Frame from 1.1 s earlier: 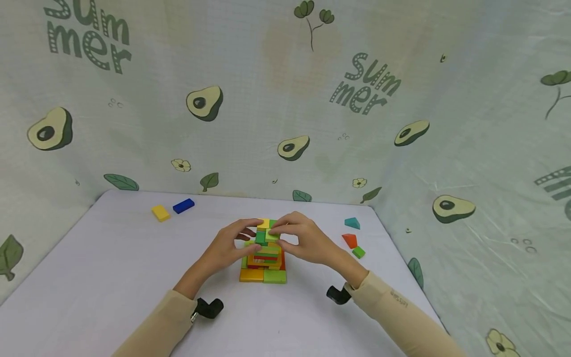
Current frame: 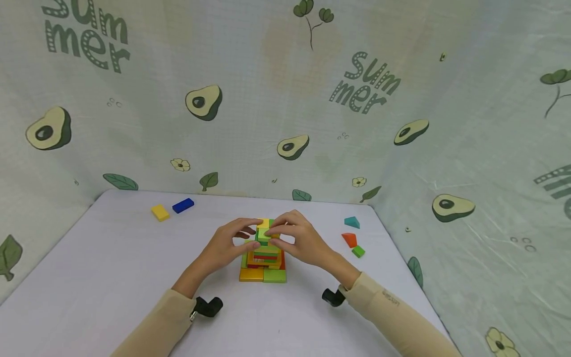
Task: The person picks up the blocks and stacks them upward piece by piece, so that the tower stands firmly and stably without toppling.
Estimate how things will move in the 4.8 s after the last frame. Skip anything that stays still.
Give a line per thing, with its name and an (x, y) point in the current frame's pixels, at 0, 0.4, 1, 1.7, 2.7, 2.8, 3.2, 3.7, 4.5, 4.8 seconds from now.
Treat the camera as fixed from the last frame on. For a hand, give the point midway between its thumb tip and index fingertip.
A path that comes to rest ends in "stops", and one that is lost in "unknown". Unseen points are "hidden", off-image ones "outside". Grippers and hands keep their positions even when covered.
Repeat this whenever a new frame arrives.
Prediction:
green square block: (359, 251) (359, 251) (359, 251) (358, 249) (295, 236) (287, 235) (277, 234) stops
right hand: (268, 243) (266, 242) (279, 238) (358, 252) (297, 241) (289, 240) (276, 240) (275, 241) (271, 237) (272, 237)

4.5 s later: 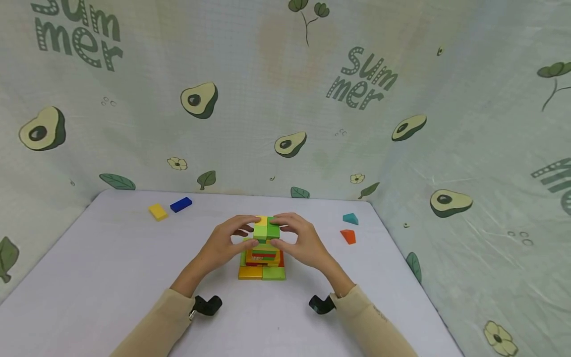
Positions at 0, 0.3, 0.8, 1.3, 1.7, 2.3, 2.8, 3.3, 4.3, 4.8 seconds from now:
blue rectangular block: (181, 204) (181, 204) (181, 204) (181, 204) (186, 203) (192, 209) (230, 200) (262, 214) (270, 219) (269, 218)
left hand: (259, 233) (259, 233) (250, 229) (203, 201) (180, 204) (186, 210) (225, 203) (259, 218) (263, 222) (262, 222)

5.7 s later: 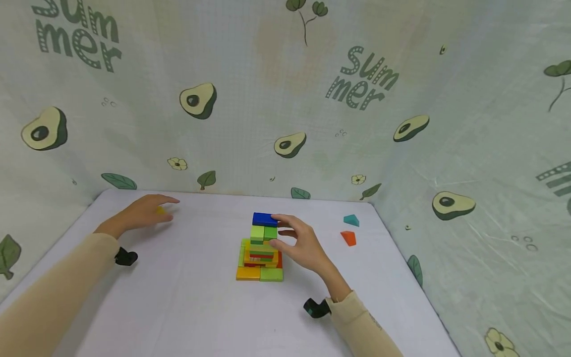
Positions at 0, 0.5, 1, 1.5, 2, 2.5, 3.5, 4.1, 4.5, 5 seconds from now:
yellow rectangular block: (160, 210) (161, 215) (173, 222) (216, 213) (250, 227) (261, 230) stops
left hand: (173, 212) (161, 221) (172, 224) (217, 219) (252, 232) (261, 234) (260, 229) stops
right hand: (270, 232) (270, 232) (270, 232) (270, 232) (269, 232) (270, 232) (269, 232) (270, 232) (268, 233) (307, 229)

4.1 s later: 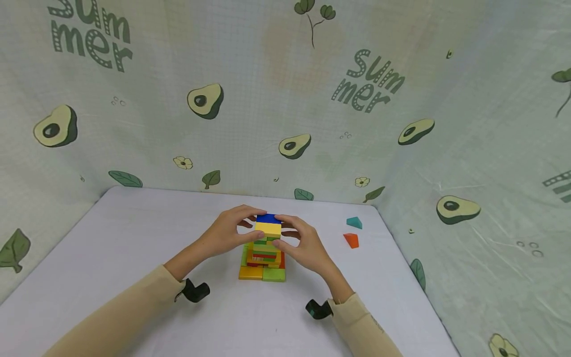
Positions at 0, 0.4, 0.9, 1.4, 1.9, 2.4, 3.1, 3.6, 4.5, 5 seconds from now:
orange triangular block: (352, 240) (352, 240) (352, 240) (351, 238) (347, 237) (302, 217) (272, 215) stops
right hand: (275, 232) (273, 232) (311, 230) (352, 240) (350, 240) (306, 222) (277, 217) (274, 217) (273, 216) (327, 206)

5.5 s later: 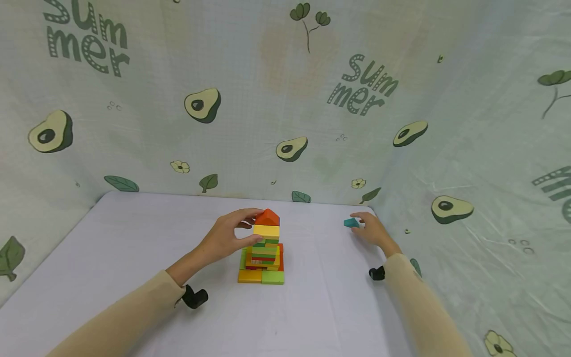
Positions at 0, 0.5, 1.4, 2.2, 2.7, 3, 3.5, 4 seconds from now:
teal triangular block: (352, 223) (350, 227) (283, 224) (268, 226) stops
right hand: (355, 224) (354, 229) (288, 227) (273, 227) stops

